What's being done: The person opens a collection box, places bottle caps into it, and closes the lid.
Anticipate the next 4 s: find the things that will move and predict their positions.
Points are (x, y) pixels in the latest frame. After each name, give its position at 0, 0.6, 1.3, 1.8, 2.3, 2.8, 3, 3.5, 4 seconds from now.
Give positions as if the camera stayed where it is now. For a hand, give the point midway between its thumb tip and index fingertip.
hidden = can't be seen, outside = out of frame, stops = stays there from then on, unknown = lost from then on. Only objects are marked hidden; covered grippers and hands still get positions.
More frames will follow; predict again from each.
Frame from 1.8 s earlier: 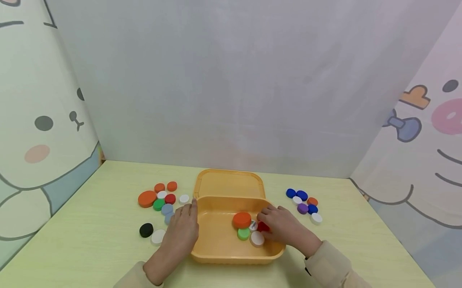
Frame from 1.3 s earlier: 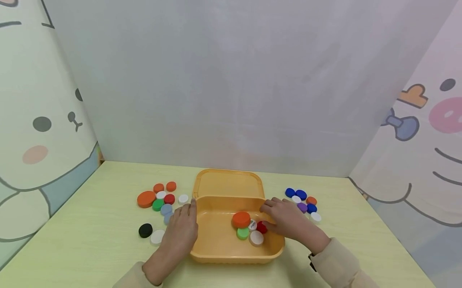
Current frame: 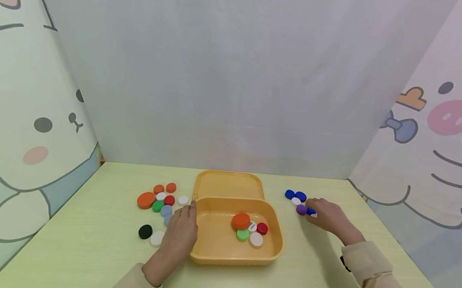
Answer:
white bottle cap: (315, 216) (316, 217) (315, 218) (308, 212) (288, 207) (270, 212) (264, 217) (258, 223) (258, 223)
right hand: (309, 218) (316, 223) (315, 224) (307, 217) (288, 212) (267, 218) (262, 222) (257, 229) (257, 230)

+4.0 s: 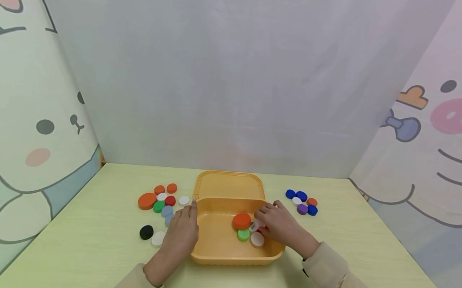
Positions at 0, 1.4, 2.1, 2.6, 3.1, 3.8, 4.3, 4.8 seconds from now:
purple bottle cap: (302, 209) (302, 209) (302, 209) (303, 209) (302, 207) (283, 206) (264, 224) (256, 236)
right hand: (258, 230) (286, 208) (304, 211) (304, 213) (303, 211) (285, 212) (264, 231) (254, 243)

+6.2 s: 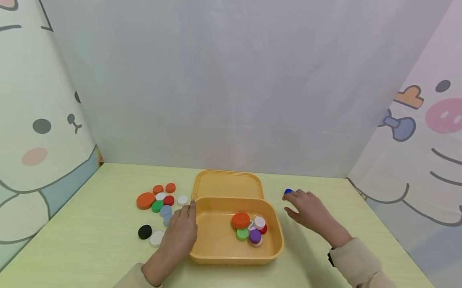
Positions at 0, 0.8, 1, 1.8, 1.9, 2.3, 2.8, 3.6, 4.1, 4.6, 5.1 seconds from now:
blue bottle cap: hidden (310, 209) (310, 208) (305, 205) (303, 203) (284, 201) (258, 215) (243, 235) (244, 240) (242, 241) (200, 251)
right hand: (287, 209) (311, 211) (311, 212) (307, 208) (304, 207) (284, 207) (258, 221) (240, 241) (241, 242) (244, 241) (261, 219)

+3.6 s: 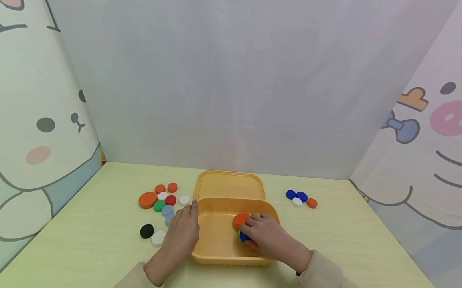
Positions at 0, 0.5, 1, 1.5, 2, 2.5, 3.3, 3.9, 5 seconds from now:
blue bottle cap: (245, 235) (245, 241) (243, 242) (202, 251) stops
white bottle cap: (297, 202) (297, 202) (297, 202) (297, 202) (297, 202) (297, 202) (297, 201) (296, 201) (264, 210)
right hand: (242, 241) (242, 243) (246, 241) (263, 220) (290, 205) (300, 205) (298, 205) (298, 205) (264, 215)

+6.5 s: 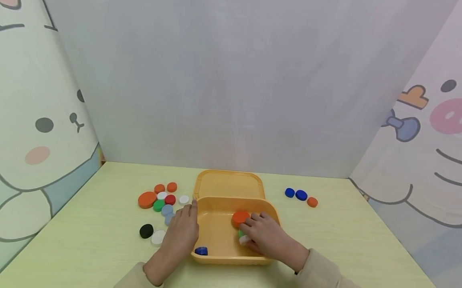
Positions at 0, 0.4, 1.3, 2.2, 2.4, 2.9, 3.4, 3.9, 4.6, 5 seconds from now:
blue bottle cap: (289, 192) (289, 192) hidden (289, 192) (289, 192) (289, 192) (283, 190) (269, 202) (247, 228) (247, 230)
right hand: (243, 241) (245, 241) (279, 199) (291, 194) (291, 194) (290, 194) (284, 194) (268, 207) (246, 233) (245, 236)

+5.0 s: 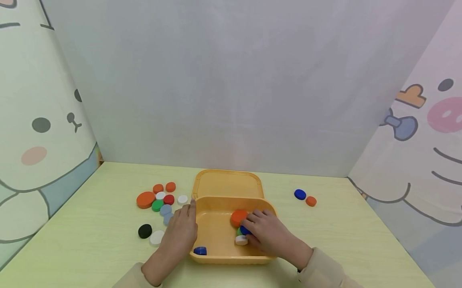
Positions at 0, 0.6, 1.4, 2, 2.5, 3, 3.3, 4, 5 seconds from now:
blue bottle cap: (300, 194) (300, 194) (300, 194) (300, 194) (299, 193) (299, 193) (298, 194) (291, 194) (261, 223)
right hand: (244, 236) (248, 230) (287, 199) (302, 197) (302, 197) (300, 196) (300, 197) (292, 196) (259, 230)

